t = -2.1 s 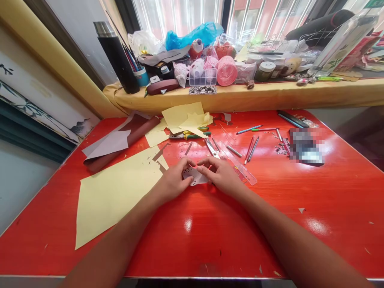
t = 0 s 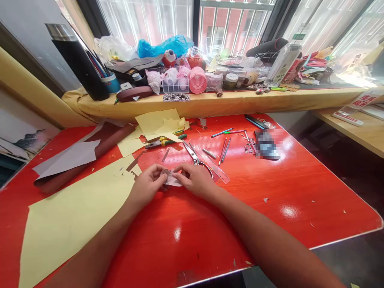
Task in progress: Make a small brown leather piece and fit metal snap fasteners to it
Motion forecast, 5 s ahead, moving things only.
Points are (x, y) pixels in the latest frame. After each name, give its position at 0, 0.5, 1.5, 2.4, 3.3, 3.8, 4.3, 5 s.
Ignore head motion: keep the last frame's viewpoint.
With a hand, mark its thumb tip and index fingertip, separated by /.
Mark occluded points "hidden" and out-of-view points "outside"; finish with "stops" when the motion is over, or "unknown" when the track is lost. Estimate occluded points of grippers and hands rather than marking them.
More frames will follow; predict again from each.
right hand: (175, 175)/(174, 175) (177, 172)/(176, 170) (242, 152)/(242, 155) (249, 151)/(246, 152) (243, 158)/(246, 161) (241, 166)/(244, 169) (236, 173)/(238, 175) (170, 161)/(180, 170)

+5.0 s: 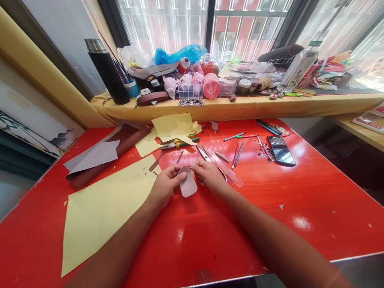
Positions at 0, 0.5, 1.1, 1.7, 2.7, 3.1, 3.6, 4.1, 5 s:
small brown leather piece with pale backing: (187, 182) (187, 177) (166, 163) (190, 179) (185, 179) (186, 180) (188, 179) (188, 181) (188, 183)
left hand: (189, 172)/(186, 171) (187, 168)/(184, 167) (170, 166)/(175, 161) (191, 176)/(188, 172) (189, 171)/(185, 176) (190, 173)/(186, 177) (191, 173)/(187, 173) (191, 175)/(186, 172) (191, 177)/(185, 178)
right hand: (188, 162)/(196, 171) (192, 166)/(198, 174) (193, 164)/(200, 173) (194, 164)/(199, 172) (187, 171)/(192, 178) stops

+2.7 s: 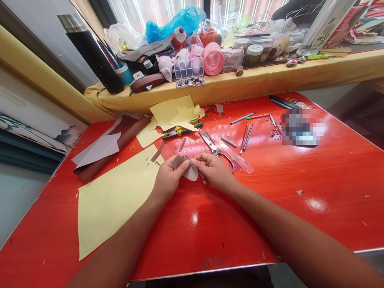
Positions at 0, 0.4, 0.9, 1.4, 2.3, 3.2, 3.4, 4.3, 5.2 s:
small brown leather piece with pale backing: (188, 168) (189, 169) (191, 168) (191, 170) (191, 172) (192, 173) (191, 172) (177, 161) (179, 163)
small metal snap fastener: (191, 160) (192, 160) (194, 159) (193, 160) hidden hidden hidden (188, 172) hidden
left hand: (191, 159)/(188, 165) (192, 161)/(189, 166) (193, 161)/(190, 162) (194, 164)/(189, 161) (194, 165)/(189, 167) (194, 164)/(191, 167) (193, 163)/(189, 168) (178, 152)/(175, 155) (177, 153)/(177, 156)
right hand: (189, 160)/(195, 166) (191, 160)/(194, 163) (192, 160)/(195, 164) (192, 160)/(196, 164) (192, 161)/(194, 165) (192, 162)/(195, 165) (192, 161)/(194, 165) (195, 159)/(198, 163) (191, 172)/(191, 170)

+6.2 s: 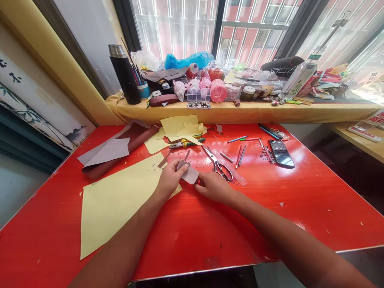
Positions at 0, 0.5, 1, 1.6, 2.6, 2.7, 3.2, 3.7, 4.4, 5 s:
small brown leather piece with pale backing: (188, 173) (192, 178) (194, 177) (194, 178) (193, 178) (193, 179) (195, 181) (194, 183) (195, 185) (194, 186)
left hand: (189, 165)/(186, 167) (194, 169)/(190, 171) (196, 168)/(192, 170) (196, 169)/(192, 170) (195, 169)/(192, 171) (196, 170)/(192, 171) (198, 173)/(194, 175) (196, 174)/(192, 175) (197, 174)/(193, 177) (194, 177)/(192, 181)
right hand: (197, 186)/(195, 185) (196, 165)/(201, 170) (195, 165)/(200, 171) (193, 167)/(198, 172) (193, 169)/(195, 171) (195, 169)/(196, 172) (197, 173)/(198, 174) (196, 175)/(197, 175) (196, 177)/(198, 177) (196, 180)/(198, 180)

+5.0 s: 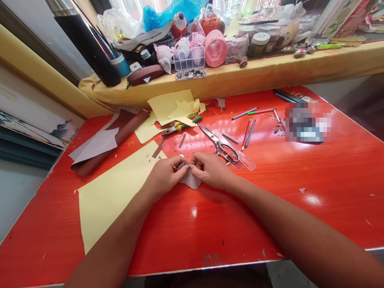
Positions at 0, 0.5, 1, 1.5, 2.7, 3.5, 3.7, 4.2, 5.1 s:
left hand: (189, 166)/(187, 171) (187, 169)/(187, 173) (187, 170)/(187, 174) (187, 168)/(185, 170) (191, 165)/(188, 163) (189, 165)/(191, 164) (190, 165)/(190, 164) (191, 164)/(191, 167) (191, 166)/(189, 163)

